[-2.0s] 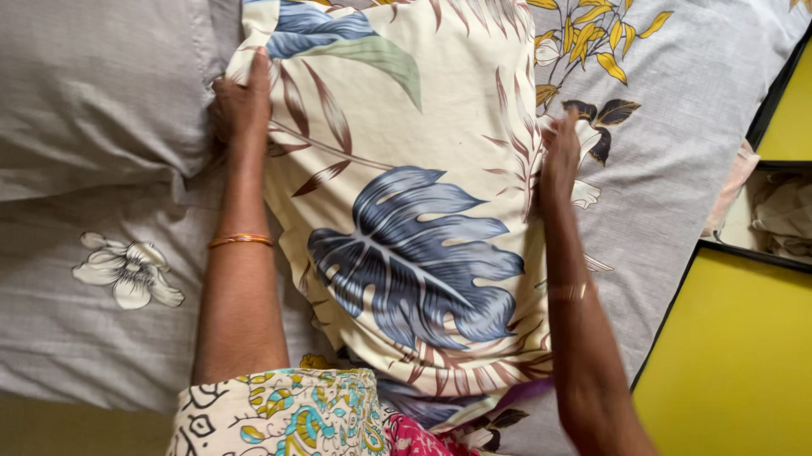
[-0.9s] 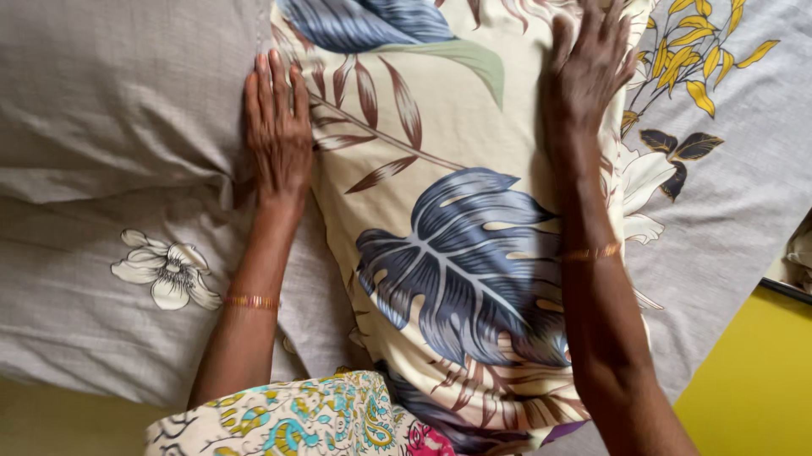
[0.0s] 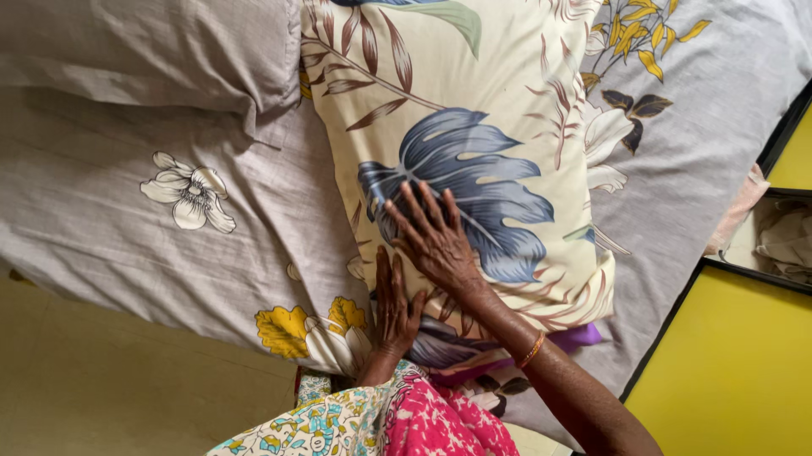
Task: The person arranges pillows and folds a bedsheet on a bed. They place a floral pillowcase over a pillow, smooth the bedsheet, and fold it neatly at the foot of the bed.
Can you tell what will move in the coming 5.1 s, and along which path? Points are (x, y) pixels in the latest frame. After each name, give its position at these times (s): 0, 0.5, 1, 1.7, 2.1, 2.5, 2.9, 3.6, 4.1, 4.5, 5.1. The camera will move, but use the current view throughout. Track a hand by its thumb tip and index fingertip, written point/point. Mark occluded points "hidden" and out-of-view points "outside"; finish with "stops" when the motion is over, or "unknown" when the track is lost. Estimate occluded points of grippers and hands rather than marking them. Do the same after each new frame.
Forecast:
cream leaf-print pillowcase: (457, 146) (468, 168) (468, 194) (469, 188) (464, 178) (477, 197) (481, 213) (513, 195) outside (440, 61) (429, 87)
purple pillow: (558, 342) (542, 354) (548, 350) (524, 351) (502, 366) (537, 376) (496, 369) (495, 372) (579, 232) (450, 255) (424, 270)
left hand: (422, 290)/(395, 255) (427, 328)/(417, 302) (409, 340)/(414, 328) (524, 324)/(531, 285) (505, 329)/(518, 296) (469, 395)/(478, 344) (458, 383)/(471, 336) (463, 288)/(415, 257) (406, 163)/(424, 151) (391, 197)/(364, 126) (377, 232)/(397, 230)
right hand: (394, 242)/(391, 200) (436, 324)/(432, 303) (442, 342)/(440, 334) (585, 256)/(580, 254) (567, 298)/(567, 294) (520, 290)/(549, 269) (558, 336)/(570, 332) (628, 321)/(608, 293) (467, 281)/(494, 247) (362, 283)/(355, 261) (444, 209)/(441, 196)

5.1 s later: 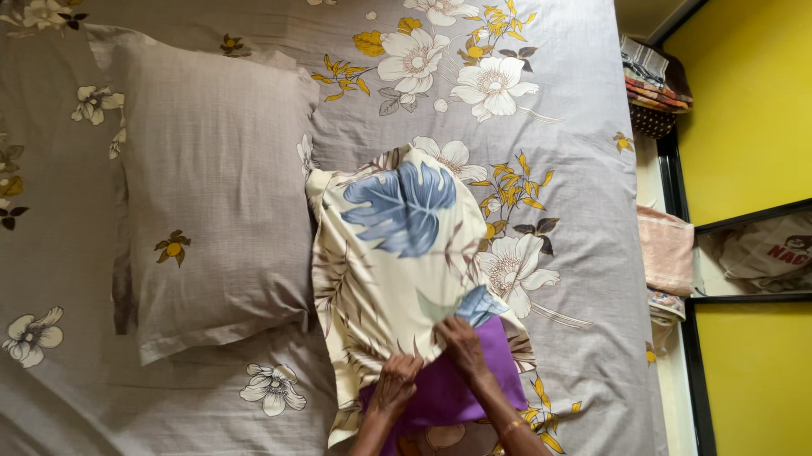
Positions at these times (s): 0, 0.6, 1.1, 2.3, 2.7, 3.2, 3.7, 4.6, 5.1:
cream leaf-print pillowcase: (406, 266) (409, 286) (414, 285) (406, 271) (405, 269) (413, 273) (418, 308) (338, 299) (343, 303)
purple pillow: (444, 386) (447, 411) (447, 418) (432, 395) (447, 404) (440, 402) (476, 438) (484, 286) (478, 263)
left hand: (403, 369)/(416, 363) (408, 404)/(417, 395) (409, 361)/(402, 350) (393, 317)/(375, 291) (416, 397)/(383, 358) (380, 370)/(389, 361) (382, 420)/(384, 395) (382, 370)/(376, 344) (416, 381)/(417, 364)
right hand: (442, 337)/(437, 329) (505, 351)/(499, 340) (515, 367)/(508, 351) (445, 281)/(458, 263) (443, 279)/(457, 261) (459, 360)/(464, 334) (535, 362)/(541, 342) (485, 290)/(483, 287) (464, 270)/(454, 264)

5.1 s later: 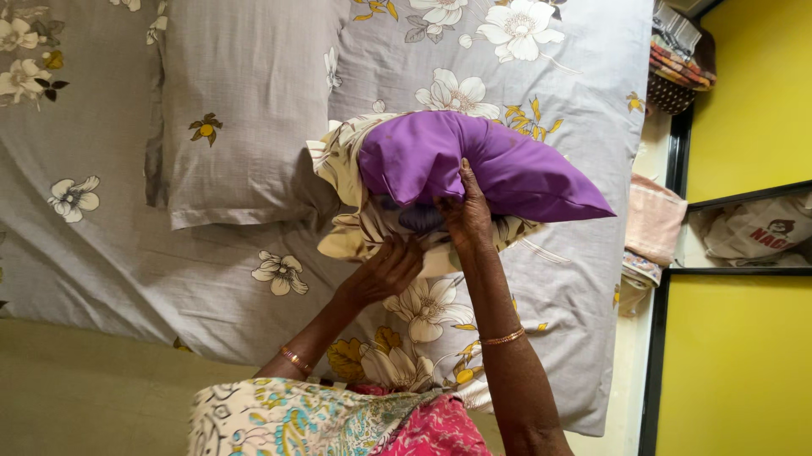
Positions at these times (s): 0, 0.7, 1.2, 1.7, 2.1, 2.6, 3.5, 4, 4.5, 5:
cream leaf-print pillowcase: (355, 184) (363, 210) (380, 183) (420, 214) (446, 220) (435, 230) (419, 241) (422, 236) (426, 245) (416, 230)
purple pillow: (476, 165) (475, 195) (463, 214) (458, 225) (443, 239) (452, 312) (438, 316) (456, 310) (474, 305) (491, 300)
left hand: (408, 259)/(411, 245) (399, 292)/(385, 292) (409, 295)/(404, 298) (388, 228)/(381, 237) (409, 283)/(398, 271) (457, 364)/(446, 360) (398, 344)/(383, 345) (398, 307)/(392, 283) (428, 293)/(407, 261) (423, 271)/(402, 218)
right hand: (463, 167)/(455, 166) (459, 207)/(453, 192) (446, 228)/(445, 222) (484, 291)/(474, 271) (535, 239)/(562, 233) (506, 259)/(530, 270) (446, 333)/(448, 334) (496, 276)/(501, 260) (462, 261)/(472, 243) (446, 229)/(464, 213)

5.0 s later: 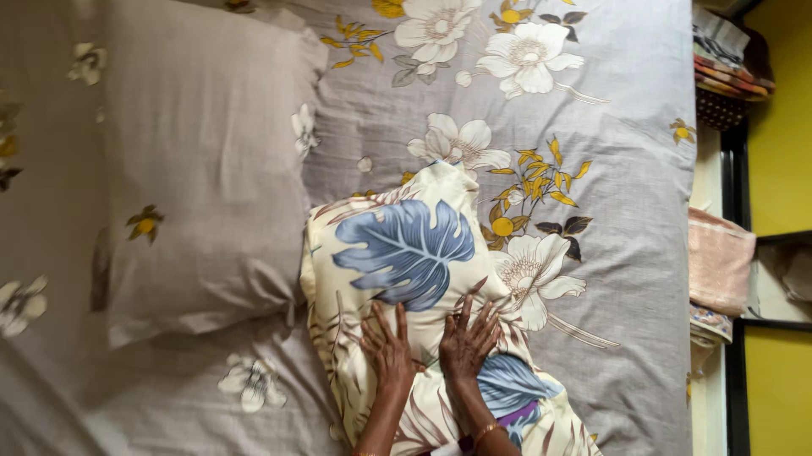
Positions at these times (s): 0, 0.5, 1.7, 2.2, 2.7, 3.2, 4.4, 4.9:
cream leaf-print pillowcase: (412, 317) (420, 317) (417, 320) (540, 275) (440, 253) (440, 253) (445, 278) (441, 268)
purple pillow: (514, 415) (516, 418) (494, 445) (533, 415) hidden hidden hidden hidden
left hand: (425, 367)/(394, 302) (425, 360)/(393, 303) (352, 354)/(347, 348) (428, 287)/(422, 275) (364, 325)/(354, 312) (423, 370)/(386, 361) (449, 287)/(430, 258) (442, 231)/(432, 205)
right hand: (449, 315)/(471, 294) (453, 321)/(473, 300) (500, 322)/(494, 324) (556, 290)/(558, 288) (393, 359)/(385, 349) (589, 337)/(589, 347) (466, 273)/(485, 251) (440, 205)/(456, 180)

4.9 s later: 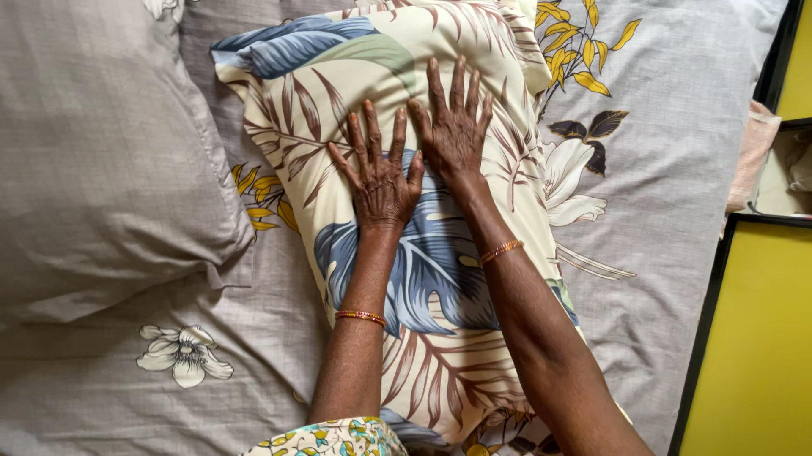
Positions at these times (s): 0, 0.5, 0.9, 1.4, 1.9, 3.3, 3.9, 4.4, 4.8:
cream leaf-print pillowcase: (419, 203) (408, 204) (420, 227) (429, 261) (432, 290) (418, 208) (419, 232) (371, 221) (370, 213)
left hand: (418, 150)/(401, 110) (403, 116)/(372, 72) (450, 284)/(414, 241) (464, 454)/(449, 402) (430, 430)/(413, 396) (353, 326)/(348, 335) (349, 386)/(345, 395) (371, 398)/(398, 393) (251, 334)/(291, 328)
right hand: (413, 107)/(437, 63) (482, 78)/(502, 54) (490, 241)/(517, 213) (500, 374)/(517, 347) (506, 397)/(528, 362) (440, 325)/(475, 278) (355, 454)/(375, 408) (400, 265)/(416, 229) (543, 329)/(546, 292)

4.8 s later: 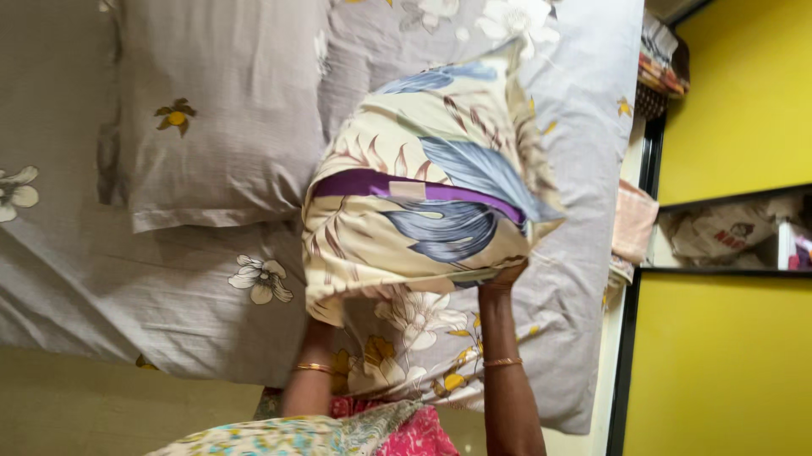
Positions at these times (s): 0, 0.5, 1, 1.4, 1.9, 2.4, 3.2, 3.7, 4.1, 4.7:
cream leaf-print pillowcase: (425, 184) (428, 208) (427, 219) (426, 214) (432, 218) stops
purple pillow: (412, 190) (438, 294) hidden hidden hidden hidden hidden hidden hidden hidden
grey pillow with yellow flower: (222, 95) (222, 95) (222, 95) (222, 95) (222, 95) (222, 95) (222, 95) (222, 95) (167, 57) (186, 72)
left hand: (331, 261)/(349, 268) (402, 311)/(399, 293) (388, 273)/(385, 276) (377, 266)/(368, 265) (461, 304)/(453, 306) (470, 365)/(468, 369) (209, 335)/(218, 337) (168, 222)/(159, 223) (181, 92)/(144, 92) (170, 83)/(151, 88)
right hand: (512, 243)/(513, 233) (497, 311)/(515, 311) (487, 294)/(488, 296) (471, 282)/(485, 264) (445, 270)/(467, 253) (487, 251)/(487, 240) (285, 316)/(294, 304) (194, 253)/(190, 260) (281, 112)/(312, 117) (311, 77)/(325, 98)

